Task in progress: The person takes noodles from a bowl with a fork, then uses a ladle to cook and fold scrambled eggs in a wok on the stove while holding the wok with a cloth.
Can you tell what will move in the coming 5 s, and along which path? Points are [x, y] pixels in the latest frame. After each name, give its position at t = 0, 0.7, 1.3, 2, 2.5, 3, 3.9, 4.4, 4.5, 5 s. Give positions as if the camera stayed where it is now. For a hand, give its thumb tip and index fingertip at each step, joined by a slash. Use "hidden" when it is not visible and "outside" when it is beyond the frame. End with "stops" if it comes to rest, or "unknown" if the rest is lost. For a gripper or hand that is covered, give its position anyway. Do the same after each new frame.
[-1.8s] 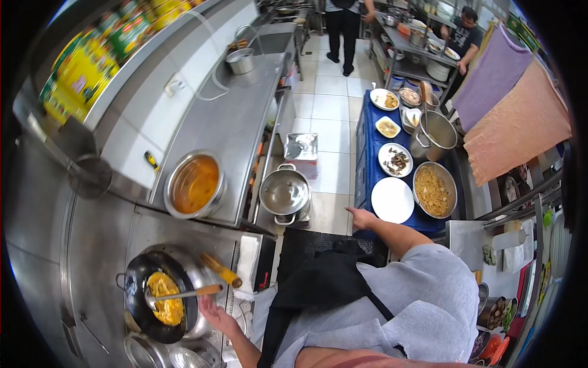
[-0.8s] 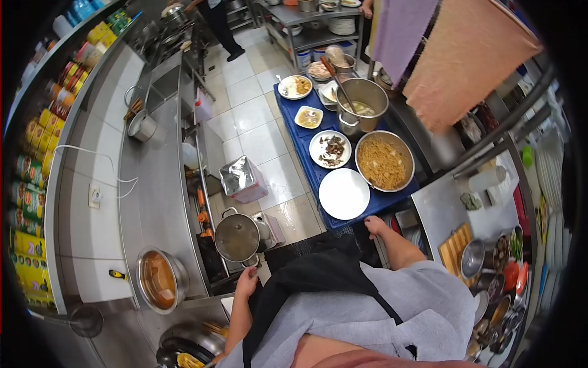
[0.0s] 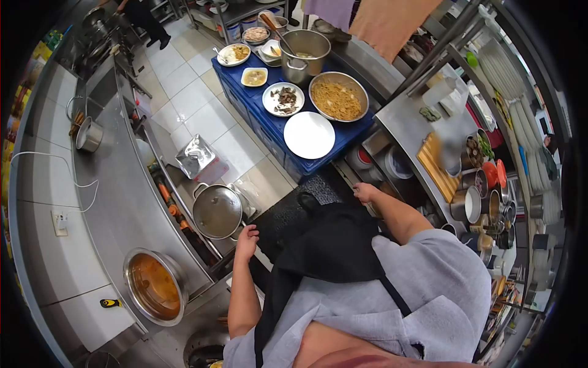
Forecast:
metal fork: [323, 115] [323, 115] [332, 108] [342, 100] [340, 101] [346, 98] [347, 98] [342, 99] [339, 99] [346, 90]
left hand: [255, 238]/[254, 226] [282, 247]/[279, 236] [292, 279]/[289, 275] [302, 233]/[299, 230] [314, 225]/[312, 225] [314, 217]/[311, 214] [313, 227]/[310, 222] [315, 229]/[310, 222] [315, 230]/[311, 225] [308, 216]/[307, 215]
right hand: [356, 195]/[354, 188] [348, 125]/[348, 127] [341, 111]/[340, 110] [353, 89]/[352, 91] [353, 93]/[351, 93] [362, 89]/[358, 90] [359, 87]/[358, 90] [351, 89]/[349, 90] [352, 91]/[350, 92] [361, 85]/[358, 84]

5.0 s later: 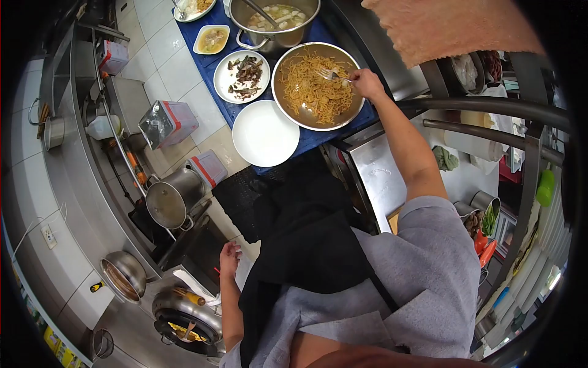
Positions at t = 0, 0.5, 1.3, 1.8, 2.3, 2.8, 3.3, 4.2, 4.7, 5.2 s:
metal fork: [334, 76] [327, 86] [342, 80] [350, 75] [261, 176] [296, 143] hidden hidden hidden hidden
small portion of noodles: hidden hidden [327, 76] [295, 73] [237, 168] [255, 146] [170, 255] outside outside hidden
left hand: [235, 247]/[236, 242] [235, 258]/[237, 252] [235, 244]/[237, 238] [246, 120]/[269, 115] [214, 137]/[252, 111] [228, 127]/[261, 106] [138, 243]/[151, 228] outside outside outside
right hand: [354, 84]/[351, 80] [340, 82]/[339, 82] [364, 87]/[359, 83] [409, 93]/[403, 79] [352, 192]/[332, 180] [390, 170]/[371, 156] [345, 98]/[347, 95] [208, 261]/[206, 256] [186, 324]/[179, 323] [189, 331]/[182, 335]

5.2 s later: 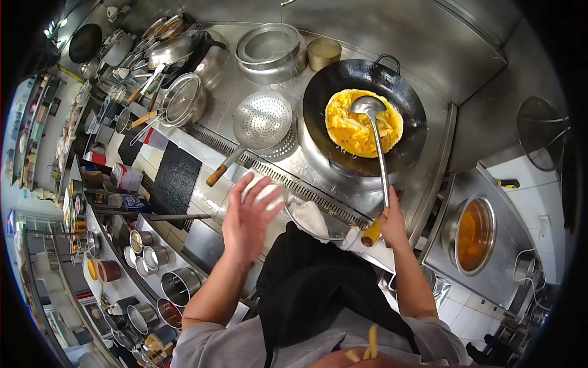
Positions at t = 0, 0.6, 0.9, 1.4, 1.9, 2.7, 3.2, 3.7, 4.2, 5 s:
long metal ladle with wooden handle: [380, 155] [383, 161] [355, 163] [364, 169] [372, 172] [364, 127] [388, 168] [405, 179] [409, 204] [399, 162]
scrambled eggs: [364, 123] [358, 118] [346, 110] [346, 107] [351, 108] [357, 118] [364, 129] [371, 131] [356, 129] [357, 119]
left hand: [232, 192]/[253, 176] [251, 63]/[252, 63] [300, 6]/outside [311, 23]/[315, 26] [308, 35]/[309, 35] [284, 4]/[285, 2] [241, 82]/[242, 73] [267, 198]/[264, 181] [270, 210]/[259, 192] [244, 265]/[239, 258]
right hand: [385, 216]/[394, 186] [358, 220]/[379, 201] [327, 223]/[355, 203] [319, 240]/[349, 220] [328, 240]/[357, 221] [356, 181]/[370, 152] [417, 234]/[409, 205] [441, 242]/[431, 215] [422, 279]/[426, 248] [420, 230]/[416, 200]

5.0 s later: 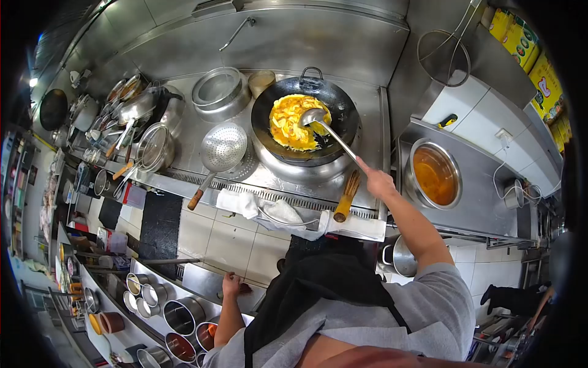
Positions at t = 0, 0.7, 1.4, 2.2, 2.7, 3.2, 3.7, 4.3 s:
long metal ladle with wooden handle: [337, 138] [344, 115] [331, 141] [331, 155] [334, 146] [312, 117] [340, 132] [352, 137]
scrambled eggs: [297, 121] [301, 125] [302, 128] [302, 130] [302, 130] [303, 129] [305, 131] [309, 131]
left hand: [238, 277]/[232, 272] [238, 298]/[236, 293] [242, 290]/[239, 285] [245, 280]/[243, 272] [243, 284]/[240, 277] [245, 288]/[242, 281] [247, 280]/[247, 271] [251, 274]/[252, 266]
right hand: [374, 181]/[359, 157] [363, 157]/[362, 135] [354, 184]/[349, 157] [356, 208]/[351, 180] [355, 194]/[356, 168] [347, 149]/[331, 127] [388, 167]/[367, 146] [399, 173]/[378, 151]

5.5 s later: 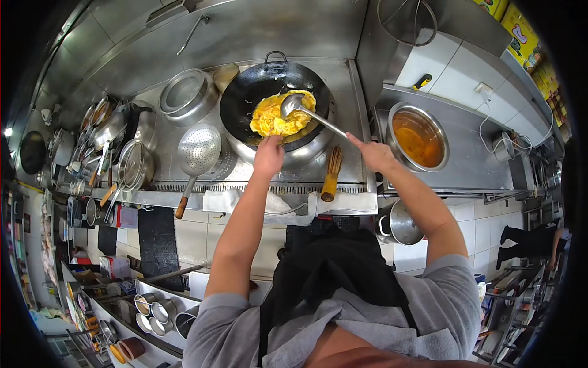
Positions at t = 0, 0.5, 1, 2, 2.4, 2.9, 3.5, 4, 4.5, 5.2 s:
long metal ladle with wooden handle: [322, 121] [323, 130] [327, 134] [327, 134] [327, 134] [327, 134] [321, 126] [311, 158] [306, 125] [301, 112]
scrambled eggs: [281, 114] [281, 114] [280, 113] [280, 113] [280, 113] [280, 113] [277, 114] [273, 108] stops
left hand: [279, 148]/[279, 143] [283, 152]/[285, 145] [277, 245]/[280, 242] [298, 288]/[300, 290] [309, 279]/[313, 277] [285, 291]/[288, 286] [236, 243]/[239, 237] [240, 249]/[245, 245] stops
right hand: [371, 155]/[349, 134] [367, 173]/[361, 146] [404, 299]/[406, 293] [413, 297]/[412, 290] [404, 274]/[400, 265] [388, 214]/[385, 197] [345, 179]/[344, 151] [351, 214]/[341, 185] [346, 164]/[329, 142] [335, 151]/[319, 128]

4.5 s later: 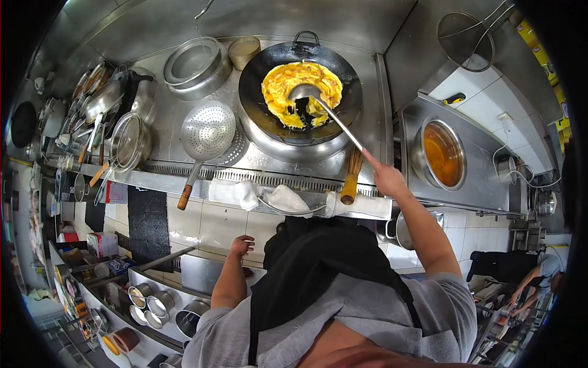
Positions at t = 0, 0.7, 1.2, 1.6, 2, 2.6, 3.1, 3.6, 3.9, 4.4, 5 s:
long metal ladle with wooden handle: [338, 122] [335, 107] [351, 106] [344, 117] [321, 140] [322, 142] [322, 142] [326, 137] [325, 97] [333, 130] [362, 144]
scrambled eggs: [301, 90] [297, 89] [298, 94] [297, 96] [285, 106] [285, 107] [286, 107] [285, 107] [290, 103] [294, 109] [296, 104]
crumpled white cloth: [244, 195] [244, 195] [244, 195] [244, 195] [244, 195] [244, 195] [244, 195] [244, 195] [244, 195] [244, 195] [244, 167]
left hand: [249, 244]/[254, 239] [248, 247]/[253, 243] [249, 249]/[254, 245] [247, 247]/[251, 243] [244, 251]/[249, 247] [245, 244]/[250, 240] [245, 248]/[250, 244] [244, 246]/[249, 241] [242, 250]/[246, 245] [239, 204]/[229, 196] [241, 156]/[251, 156]
right hand: [380, 175]/[367, 149] [371, 159]/[358, 132] [370, 161]/[372, 133] [346, 163]/[354, 137] [332, 197]/[336, 163] [335, 203]/[339, 168] [336, 203]/[340, 169] [348, 197]/[347, 163] [344, 151]/[344, 120] [365, 186]/[356, 157] [378, 208]/[383, 180]

